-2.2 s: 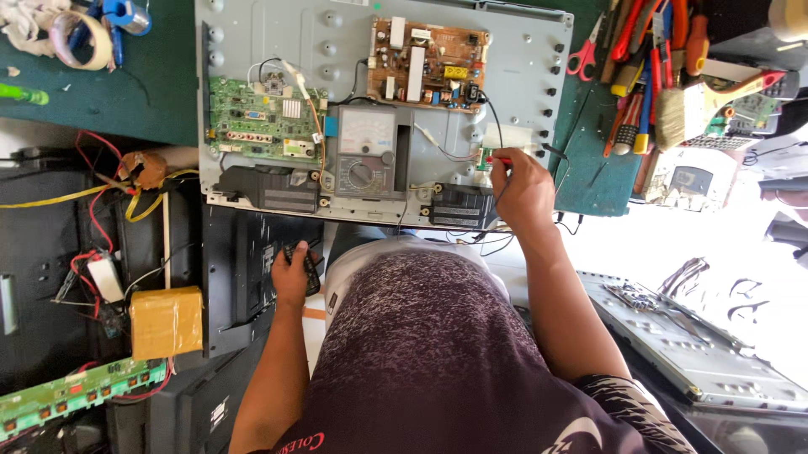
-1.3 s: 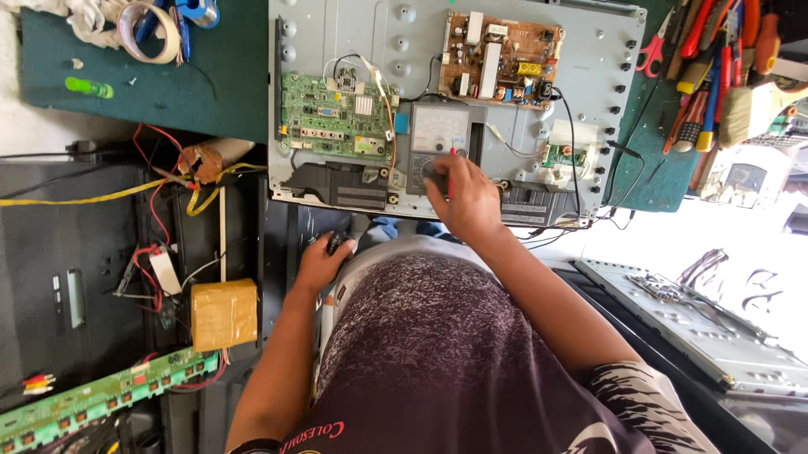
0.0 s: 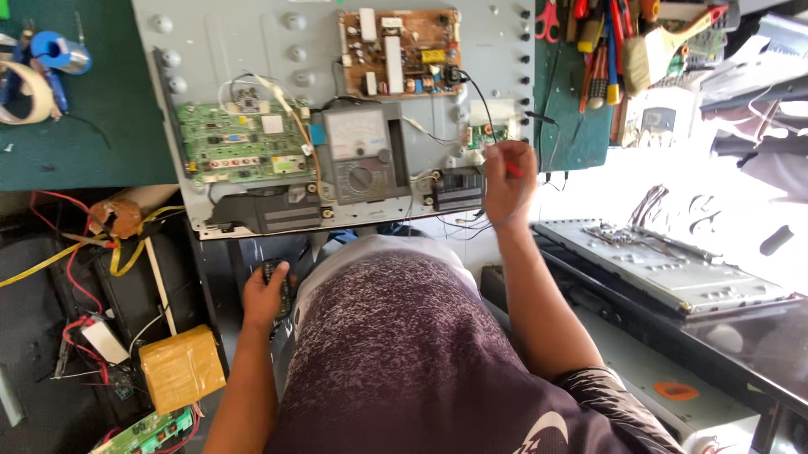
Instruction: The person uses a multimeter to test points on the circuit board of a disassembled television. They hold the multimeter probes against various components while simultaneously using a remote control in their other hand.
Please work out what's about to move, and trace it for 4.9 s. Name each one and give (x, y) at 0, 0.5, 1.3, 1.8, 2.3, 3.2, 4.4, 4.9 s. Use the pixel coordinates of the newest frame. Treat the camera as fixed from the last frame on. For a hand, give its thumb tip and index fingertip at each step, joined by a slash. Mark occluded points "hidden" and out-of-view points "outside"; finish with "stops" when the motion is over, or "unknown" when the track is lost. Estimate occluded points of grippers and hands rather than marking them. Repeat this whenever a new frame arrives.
red multimeter probe: (510, 166) (504, 159) (494, 154) (490, 154) (488, 152) (488, 152) (489, 150) (493, 148)
black remote control: (278, 285) (293, 288) (304, 287) (299, 291) (284, 277) (260, 269) (267, 269) (271, 273)
left hand: (289, 265)/(288, 271) (301, 263)/(301, 274) (319, 264)/(316, 277) (311, 267)/(307, 276) (285, 259)/(284, 260) (252, 250)/(258, 252) (266, 249)/(268, 254) (272, 249)/(273, 257)
right hand: (492, 151)/(494, 148) (493, 154)/(491, 147) (483, 149)/(482, 139) (478, 151)/(477, 139) (481, 150)/(474, 141) (482, 148)/(476, 140) stops

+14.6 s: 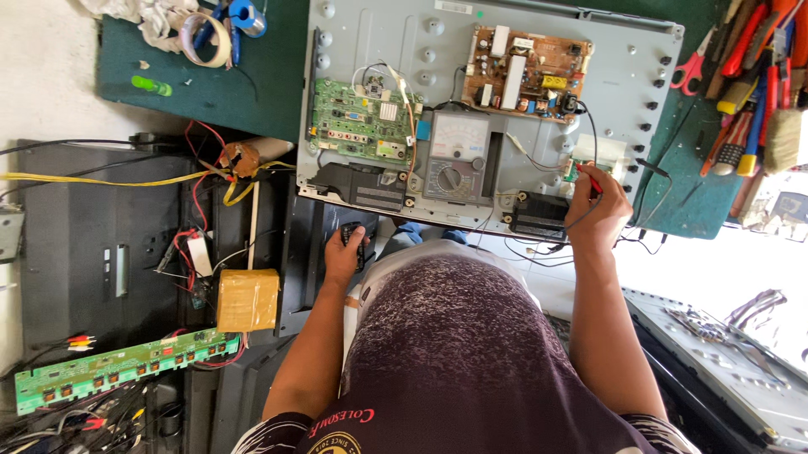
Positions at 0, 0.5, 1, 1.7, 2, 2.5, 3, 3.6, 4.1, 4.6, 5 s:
left hand: (363, 228)/(361, 232) (360, 228)/(359, 232) (358, 227)/(358, 232) (355, 225)/(356, 227) (353, 223)/(353, 221) (347, 219)/(350, 223) stops

